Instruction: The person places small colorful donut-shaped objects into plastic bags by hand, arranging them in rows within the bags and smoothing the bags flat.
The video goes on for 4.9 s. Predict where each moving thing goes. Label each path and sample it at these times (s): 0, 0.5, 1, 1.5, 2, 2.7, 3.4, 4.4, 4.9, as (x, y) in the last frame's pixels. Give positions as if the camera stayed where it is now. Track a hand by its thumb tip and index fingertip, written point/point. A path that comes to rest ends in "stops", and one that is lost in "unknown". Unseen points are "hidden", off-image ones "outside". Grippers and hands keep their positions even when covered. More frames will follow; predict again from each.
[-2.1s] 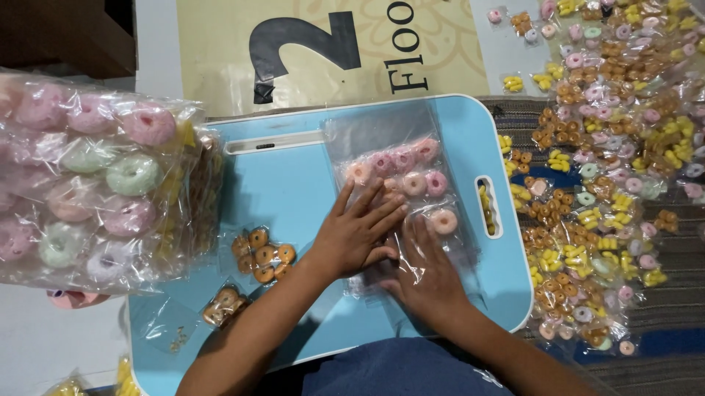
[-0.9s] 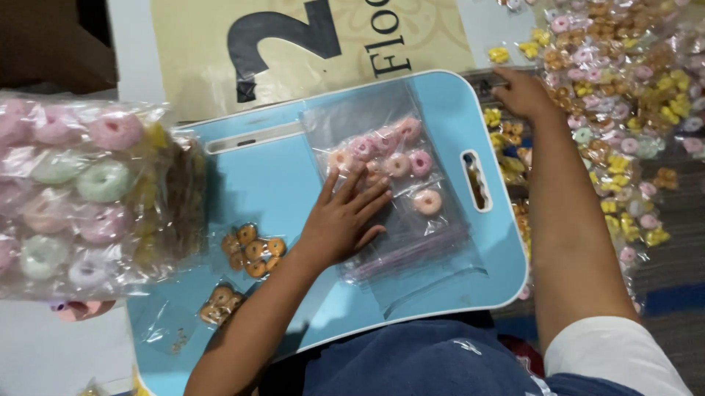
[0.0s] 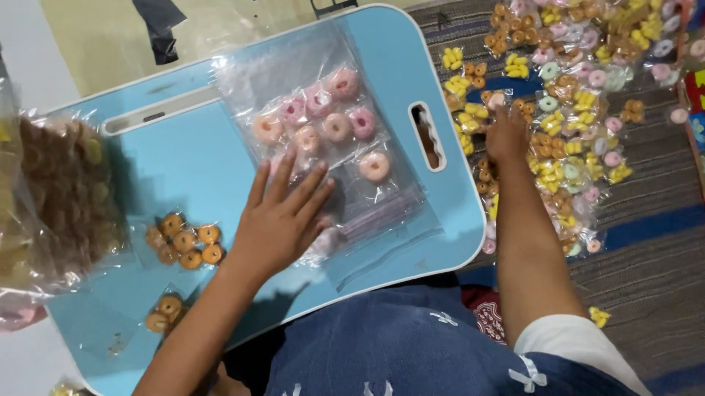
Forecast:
clear plastic bag with rows of pink donuts: (325, 152) (321, 153) (321, 153) (321, 153) (321, 153) (321, 153) (311, 160) (301, 163) (309, 156)
wrapped peach donut: (497, 100) (489, 112) (478, 130) (510, 111) hidden hidden (292, 324) (273, 216) (303, 193)
left hand: (331, 221)/(334, 182) (361, 279)/(355, 228) (358, 266)/(354, 229) (345, 258)/(350, 224) (344, 257)/(350, 227) (348, 260)/(354, 234) (337, 263)/(342, 232) (340, 265)/(348, 246) (332, 249)/(312, 203)
right hand: (489, 127)/(496, 105) (476, 137)/(476, 125) (490, 127)/(494, 113) (522, 111)/(542, 82) (529, 148)/(556, 114) (548, 132)/(584, 86) (370, 306)/(349, 303) (339, 214)/(336, 184) (358, 207)/(359, 171)

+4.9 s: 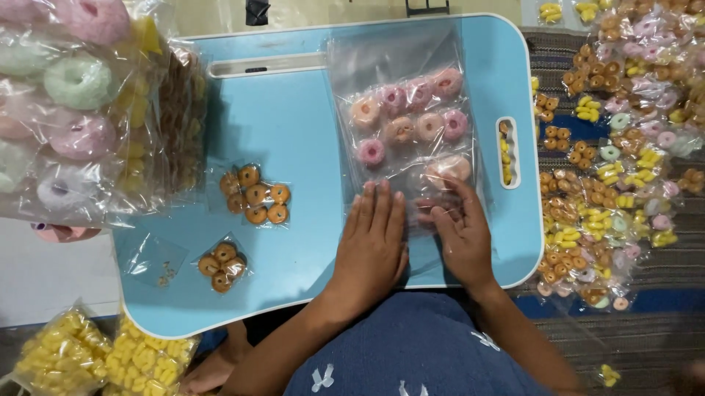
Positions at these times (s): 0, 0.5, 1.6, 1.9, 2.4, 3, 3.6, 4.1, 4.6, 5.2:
wrapped peach donut: (437, 174) (409, 171) (416, 177) stops
left hand: (401, 243)/(399, 193) (416, 256)/(401, 199) outside/(94, 307) (209, 120)/(200, 97) unknown
right hand: (439, 208)/(448, 175) (415, 204)/(426, 182) (545, 329)/(535, 301) (569, 302)/(564, 278) unknown

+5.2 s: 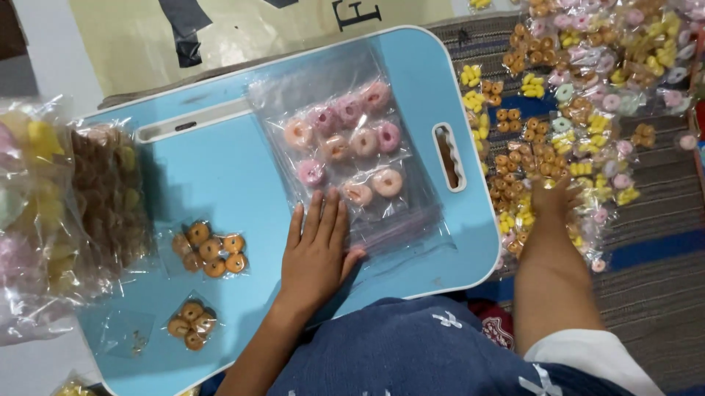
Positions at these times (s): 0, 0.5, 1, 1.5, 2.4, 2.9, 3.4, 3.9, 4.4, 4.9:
empty clear plastic sleeve: hidden hidden hidden hidden hidden hidden (526, 167) (560, 211) (539, 168) hidden
left hand: (365, 249)/(343, 201) (365, 249)/(342, 202) (359, 251)/(336, 203) (362, 256)/(337, 206) (358, 253)/(334, 205) (350, 253)/(327, 206) (354, 259)/(332, 206) outside/(262, 334) (197, 367)/(200, 339) (356, 307)/(353, 268)
right hand: (533, 179)/(571, 176) (520, 191)/(550, 181) (534, 213)/(547, 205) (497, 141)/(492, 126) (630, 318)/(618, 330) (614, 202)/(627, 205) (538, 158)/(528, 158) (577, 241)/(566, 243) (548, 191)/(570, 184) (489, 193)/(505, 168)

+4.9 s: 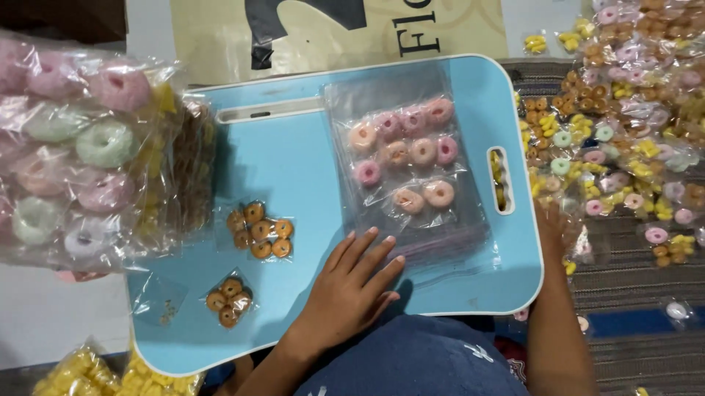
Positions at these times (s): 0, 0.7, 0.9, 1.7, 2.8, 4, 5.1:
wrapped mint green donut: (561, 166) (561, 166) (561, 166) (546, 162) (576, 178) (405, 251) (407, 284)
left hand: (398, 294)/(400, 255) (403, 282)/(401, 245) (404, 280)/(403, 244) (407, 287)/(411, 248) (414, 278)/(409, 250) (395, 265)/(391, 240) (395, 274)/(401, 258)
right hand: (521, 219)/(539, 196) (489, 207)/(523, 203) (502, 211)/(524, 200) (526, 183)/(538, 165) (565, 184)/(582, 182) (397, 273)/(389, 231) (412, 292)/(384, 261)

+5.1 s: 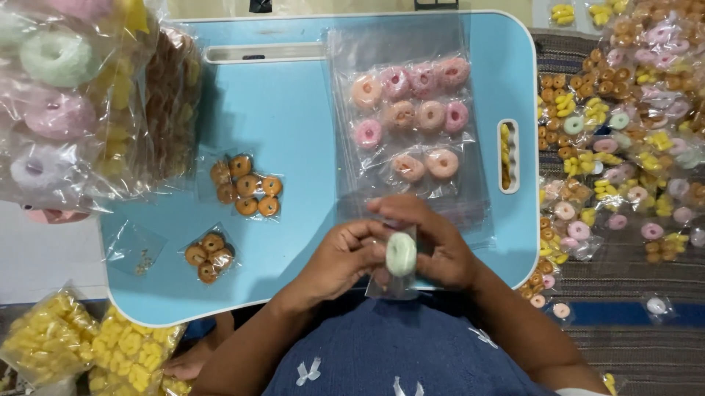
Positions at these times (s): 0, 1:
wrapped mint green donut: (401, 253) (414, 279)
left hand: (388, 245)/(396, 229) (393, 228)/(395, 221)
right hand: (404, 264)/(378, 229) (433, 270)/(427, 257)

